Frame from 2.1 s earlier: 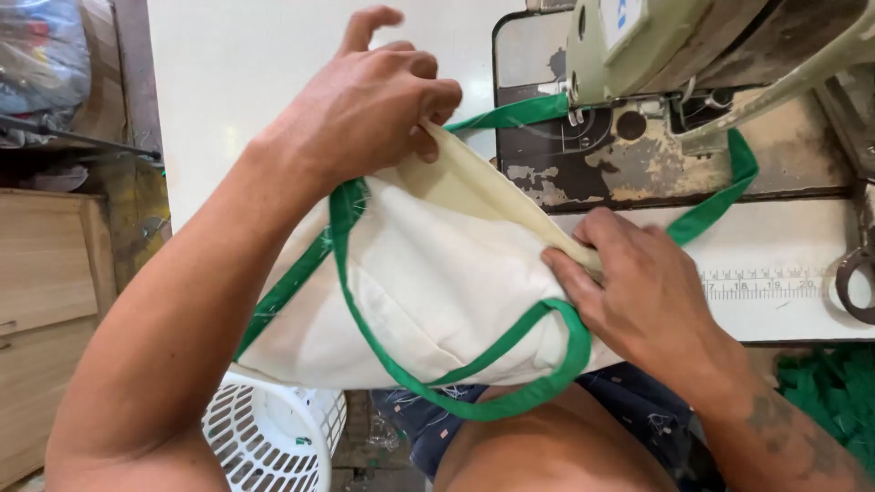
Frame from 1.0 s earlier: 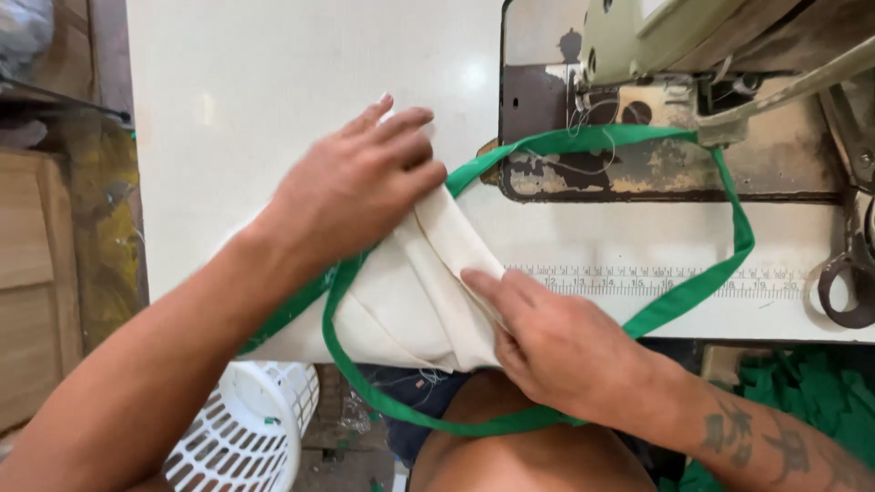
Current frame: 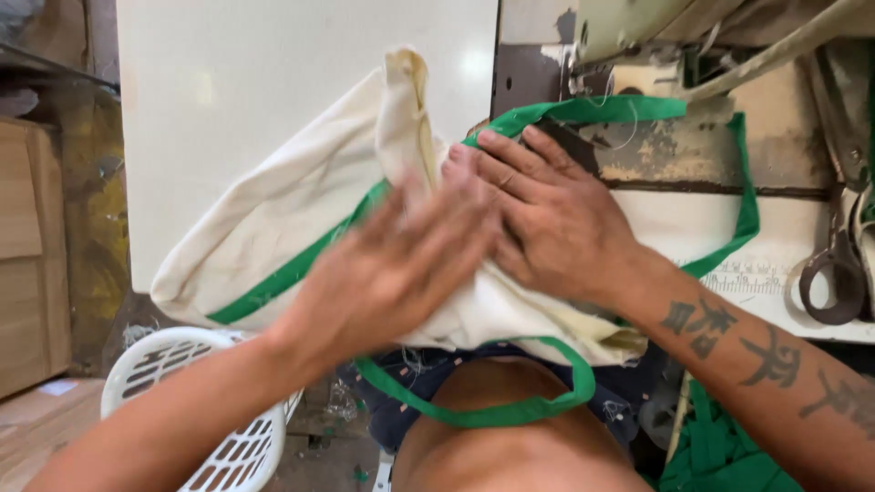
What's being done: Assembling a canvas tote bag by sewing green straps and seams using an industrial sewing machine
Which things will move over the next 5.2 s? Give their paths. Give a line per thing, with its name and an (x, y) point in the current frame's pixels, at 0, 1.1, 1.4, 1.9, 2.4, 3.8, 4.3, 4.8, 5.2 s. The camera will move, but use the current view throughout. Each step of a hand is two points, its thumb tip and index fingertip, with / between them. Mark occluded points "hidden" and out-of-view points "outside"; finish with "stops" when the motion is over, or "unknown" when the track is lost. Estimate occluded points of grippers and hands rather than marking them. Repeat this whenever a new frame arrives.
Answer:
white canvas tote bag with green straps: (362, 225) (352, 216) (334, 183) (357, 178) (379, 187) (386, 219) (386, 212) (397, 204) (405, 196)
left hand: (428, 236)/(499, 221) (445, 216)/(445, 107) (465, 178)/(504, 73) (497, 166)/(525, 57) (515, 188)/(535, 62) (564, 99)/(559, 74) (547, 78)/(552, 84) (563, 101)/(551, 77) (547, 95)/(564, 62)
right hand: (473, 225)/(452, 159) (544, 224)/(589, 127) (697, 157)/(734, 164) (562, 203)/(596, 93) (534, 237)/(531, 163) (515, 271)/(577, 236) (571, 267)/(556, 213) (553, 223)/(568, 215) (552, 232)/(571, 224)

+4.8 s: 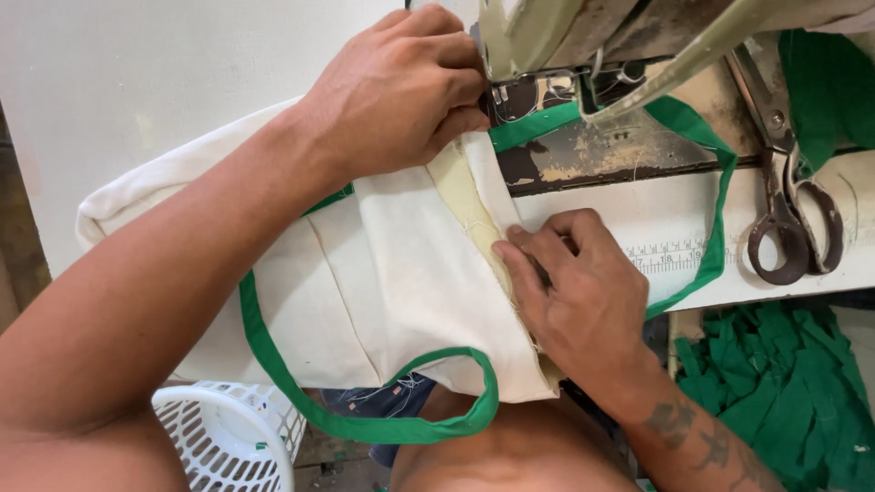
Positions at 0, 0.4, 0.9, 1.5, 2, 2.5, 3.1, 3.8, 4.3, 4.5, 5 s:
white canvas tote bag with green straps: (342, 253) (350, 242) (347, 243) (350, 242) (316, 256) (341, 223) (337, 234) (338, 206) (325, 230) (326, 225) (333, 227)
left hand: (489, 121)/(473, 97) (473, 116)/(484, 80) (477, 107)/(478, 69) (430, 102)/(454, 95) (476, 205)/(431, 113) (519, 158)/(482, 53) (511, 175)/(475, 65) (442, 243)/(533, 191) (469, 263)/(411, 263) (437, 263)/(441, 276) (504, 206)/(501, 198)
right hand: (502, 244)/(515, 232) (504, 250)/(522, 238) (512, 244)/(531, 248) (513, 272)/(493, 249) (488, 227)/(478, 179) (505, 207)/(511, 118) (507, 218)/(507, 128) (558, 317)/(540, 281) (745, 7)/outside (738, 52)/outside (531, 263)/(555, 269)

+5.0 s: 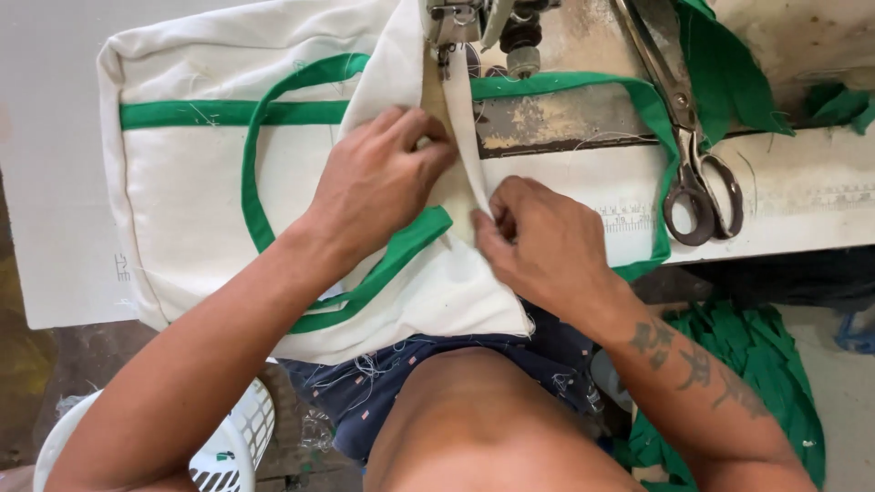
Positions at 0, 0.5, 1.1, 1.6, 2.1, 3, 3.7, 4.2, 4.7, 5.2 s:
white canvas tote bag with green straps: (301, 184) (299, 180) (298, 187) (292, 182) (292, 182) (294, 186) (293, 167) (293, 163) (289, 164) (282, 161)
green zipper strip: (725, 79) (725, 79) (686, 9) (579, 204) (539, 232) (436, 174) stops
left hand: (453, 159)/(452, 154) (431, 187)/(457, 163) (451, 176)/(495, 142) (556, 187)/(573, 161) (549, 386)/(581, 274) (414, 84)/(395, 64) (452, 135)/(433, 82) (447, 149)/(437, 90) (447, 144)/(433, 76) (447, 138)/(427, 78)
right hand: (479, 218)/(502, 224) (461, 247)/(476, 236) (673, 31)/(710, 22) (525, 304)/(539, 270) (559, 274)/(559, 241) (473, 188)/(415, 192) (491, 213)/(450, 146) (489, 195)/(511, 201) (479, 151)/(463, 90) (466, 148)/(457, 90)

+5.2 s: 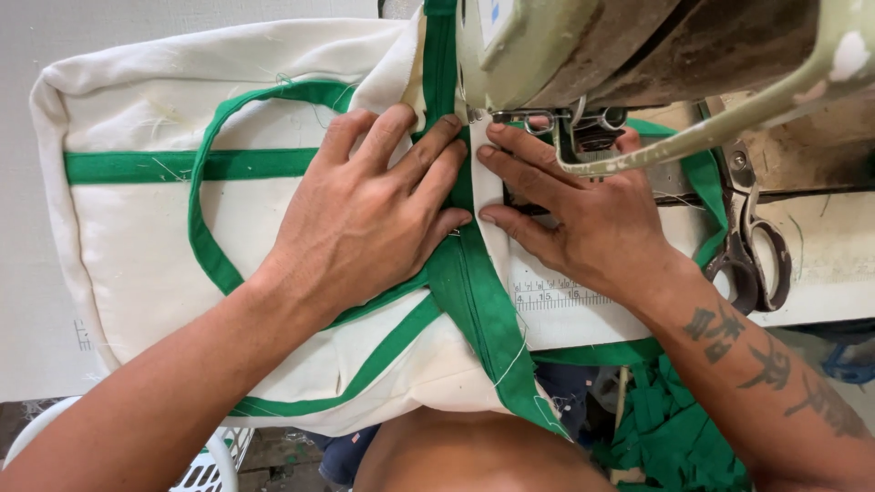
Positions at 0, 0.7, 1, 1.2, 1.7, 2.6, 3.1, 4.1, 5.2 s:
white canvas tote bag with green straps: (273, 225) (273, 231) (279, 229) (275, 233) (269, 227) (267, 232) (273, 231) (277, 245) (288, 244)
green zipper strip: (462, 243) (461, 244) (458, 231) (462, 241) (460, 237) (458, 233) (457, 225) (458, 224) (457, 214)
left hand: (472, 208)/(453, 141) (482, 195)/(456, 136) (432, 153)/(418, 133) (471, 209)/(471, 161) (464, 208)/(472, 172) (460, 204)/(479, 154) stops
right hand: (489, 208)/(485, 147) (490, 208)/(479, 147) (485, 213)/(480, 145) (484, 213)/(479, 144) (489, 213)/(486, 144) (491, 214)/(486, 147) (488, 212)/(486, 144) (488, 195)/(497, 108) outside

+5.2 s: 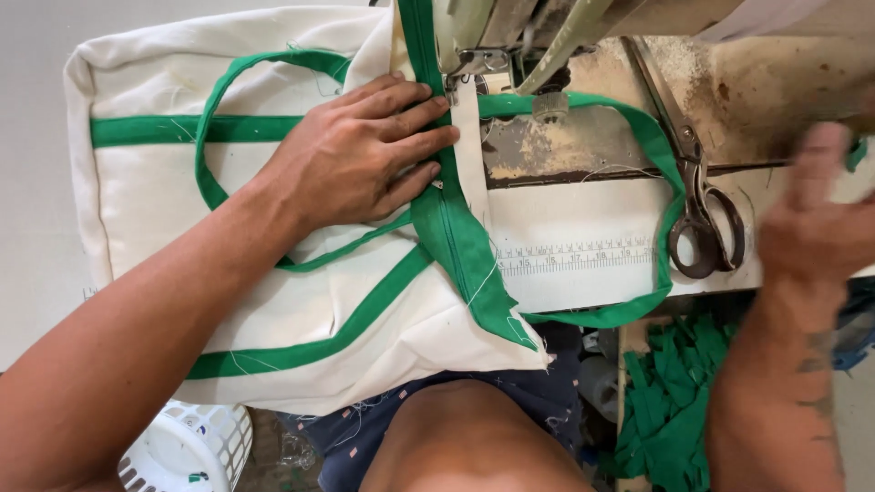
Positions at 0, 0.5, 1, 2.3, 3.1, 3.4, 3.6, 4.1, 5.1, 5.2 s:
white canvas tote bag with green straps: (287, 212) (288, 210) (289, 211) (292, 229) (300, 255) (292, 239) (291, 240) (293, 234) (306, 244) (303, 246)
green zipper strip: (443, 198) (443, 197) (441, 199) (435, 197) (434, 227) (472, 262) (448, 231) (443, 220) (443, 214) (440, 212)
left hand: (438, 170)/(457, 133) (438, 178)/(458, 141) (434, 172)/(457, 135) (209, 269)/(166, 156) (415, 443)/(426, 409) (484, 352)/(477, 318) (456, 329)/(439, 264) (463, 362)/(455, 300) (420, 338)/(471, 314) (408, 340)/(465, 316)
right hand: (806, 159)/(821, 127) (826, 177)/(829, 136) (811, 192)/(808, 181) (602, 121)/(571, 126) (472, 442)/(499, 376) (461, 445)/(465, 428) (457, 472)/(463, 410) (492, 358)/(494, 376) (489, 362)/(511, 396) (488, 368)/(523, 393)

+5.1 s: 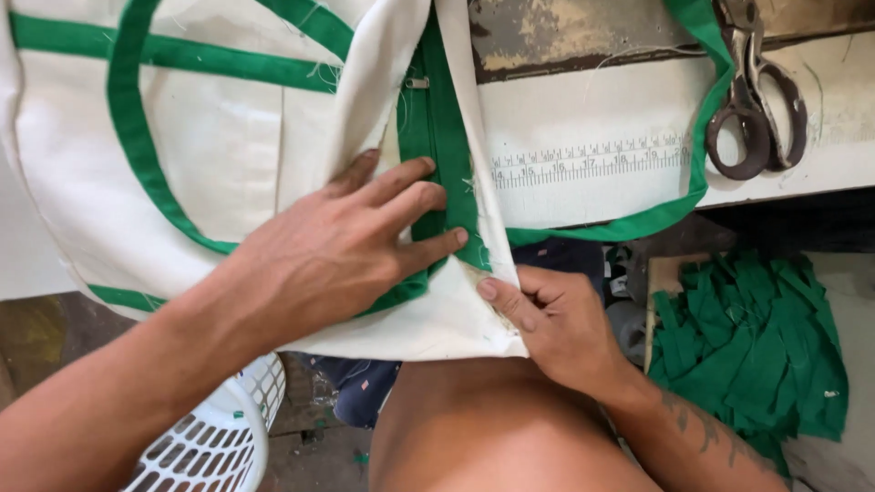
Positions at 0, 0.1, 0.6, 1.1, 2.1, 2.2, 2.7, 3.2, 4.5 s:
white canvas tote bag with green straps: (267, 150) (264, 153) (271, 158) (273, 171) (251, 166) (246, 166) (257, 167) (243, 141) (247, 146)
green zipper strip: (440, 130) (437, 129) (437, 127) (439, 132) (444, 150) (442, 140) (437, 120) (443, 124) (447, 127)
left hand: (402, 254)/(459, 226) (391, 257)/(453, 230) (398, 266)/(447, 243) (404, 272)/(453, 246) (447, 200)/(458, 131) (440, 193)/(439, 127) (432, 159)/(395, 52) (434, 173)/(433, 69) (435, 178)/(434, 97)
right hand: (485, 283)/(510, 319) (485, 290)/(523, 315) (487, 285)/(531, 306) (505, 294)/(549, 330) (457, 185)/(449, 77) (455, 189)/(444, 86) (454, 189)/(445, 87) (457, 184)/(449, 74) (457, 188)/(450, 74)

